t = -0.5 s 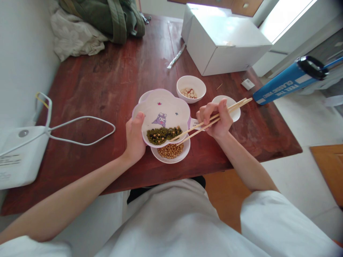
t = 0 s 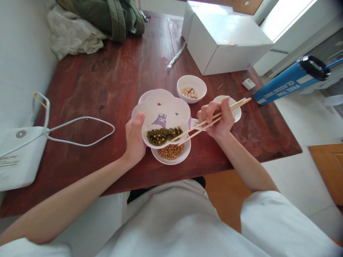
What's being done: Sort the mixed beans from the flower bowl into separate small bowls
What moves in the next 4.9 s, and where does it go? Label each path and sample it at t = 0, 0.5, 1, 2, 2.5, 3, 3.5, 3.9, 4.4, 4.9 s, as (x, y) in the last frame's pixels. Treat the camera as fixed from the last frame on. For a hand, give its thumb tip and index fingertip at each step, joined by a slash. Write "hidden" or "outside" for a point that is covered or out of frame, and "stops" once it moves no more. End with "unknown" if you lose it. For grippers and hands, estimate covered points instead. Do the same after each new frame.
flower-shaped bowl with purple rim: hidden hidden (159, 121) (138, 106) (123, 97) (151, 111) (157, 112) (159, 114) stops
pair of wooden chopsticks: (211, 121) (211, 118) (216, 119) (237, 95) (249, 80) (230, 90) (257, 90) (215, 103) (210, 107) (213, 105)
right hand: (237, 89)/(209, 122) (238, 87)/(211, 121) (251, 96)/(211, 125) unknown

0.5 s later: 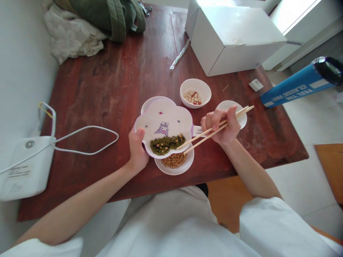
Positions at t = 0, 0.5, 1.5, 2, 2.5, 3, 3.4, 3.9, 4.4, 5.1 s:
flower-shaped bowl with purple rim: hidden (162, 129) (141, 115) (126, 107) (154, 120) (160, 121) (162, 124) stops
pair of wooden chopsticks: (216, 129) (220, 132) (244, 108) (258, 94) (237, 101) (269, 126) (222, 127) (217, 129) (219, 129) (218, 125)
right hand: (246, 102)/(215, 131) (259, 113)/(216, 137) unknown

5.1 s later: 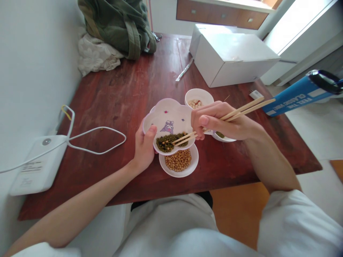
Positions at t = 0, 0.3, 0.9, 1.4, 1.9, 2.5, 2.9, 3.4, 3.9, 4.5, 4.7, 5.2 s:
pair of wooden chopsticks: (222, 122) (223, 119) (226, 117) (228, 120) (224, 123) (230, 119) (228, 118) (232, 118) (235, 120) (225, 121) (222, 121) (219, 124)
left hand: (157, 121)/(160, 122) (157, 121)/(157, 126) (155, 121)/(156, 131) (158, 122)/(159, 129) (157, 121)/(159, 129) (155, 119)/(156, 132) (154, 120)/(155, 131) (154, 119)/(153, 134) (155, 119)/(155, 138) (157, 121)/(159, 126) (157, 122)/(159, 129) (156, 122)/(159, 129)
right hand: (199, 128)/(203, 140) (200, 119)/(203, 137) (209, 119)/(200, 137) (200, 128)/(203, 140) (193, 141)/(203, 144) (199, 135)/(206, 138) (196, 133)/(204, 137) (205, 130)/(206, 137) (211, 136)/(210, 140) (193, 133)/(197, 137) (193, 134)/(197, 139) (190, 137)/(199, 140)

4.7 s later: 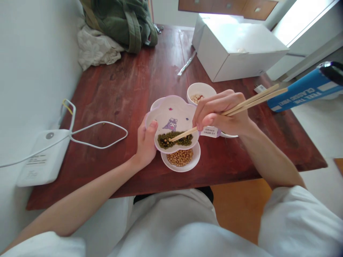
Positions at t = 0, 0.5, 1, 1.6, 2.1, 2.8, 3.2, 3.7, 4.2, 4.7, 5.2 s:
pair of wooden chopsticks: (226, 114) (223, 117) (223, 119) (221, 121) (222, 115) (218, 120) (218, 120) (219, 117) (220, 119) (220, 120) (224, 117)
right hand: (196, 127)/(199, 133) (192, 130)/(201, 135) (195, 138)/(202, 138) (198, 144)/(199, 140) (197, 129)/(199, 133) (193, 139)/(197, 137) (198, 142)/(198, 139) (193, 129)/(196, 132) (193, 139)/(198, 137) (195, 138)/(199, 137) (193, 132)/(203, 134)

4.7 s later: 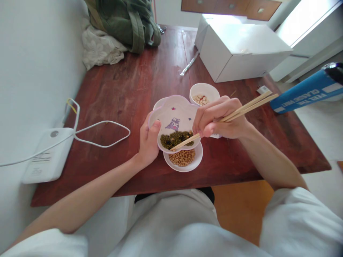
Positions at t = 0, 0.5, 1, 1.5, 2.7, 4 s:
right hand: (199, 138)/(201, 138) (196, 132)/(206, 135) (192, 133)/(200, 133) (193, 134)/(197, 135) (199, 138)/(203, 138) (210, 139)/(206, 138)

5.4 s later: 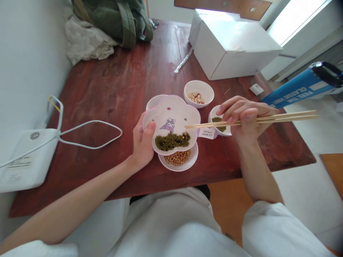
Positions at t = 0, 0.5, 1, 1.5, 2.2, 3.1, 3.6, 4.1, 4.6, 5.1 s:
pair of wooden chopsticks: (252, 121) (245, 128) (235, 126) (234, 126) (233, 126) (230, 126) (237, 124) (231, 127) (234, 124) (227, 121)
left hand: (157, 117)/(153, 128) (157, 117)/(152, 128) (158, 114)/(153, 128) (154, 111)/(150, 132) (154, 109)/(154, 131) (158, 113)/(151, 135) (155, 116)/(152, 126) (155, 116)/(150, 130) (153, 113)/(154, 130) (156, 113)/(155, 129)
right hand: (247, 108)/(228, 128) (223, 123)/(218, 138) (220, 121)/(214, 137) (225, 124)/(215, 135) (228, 126)/(216, 134) (226, 119)/(215, 134) (239, 110)/(223, 134) (226, 124)/(216, 137) (243, 107)/(223, 132) (239, 102)/(220, 125)

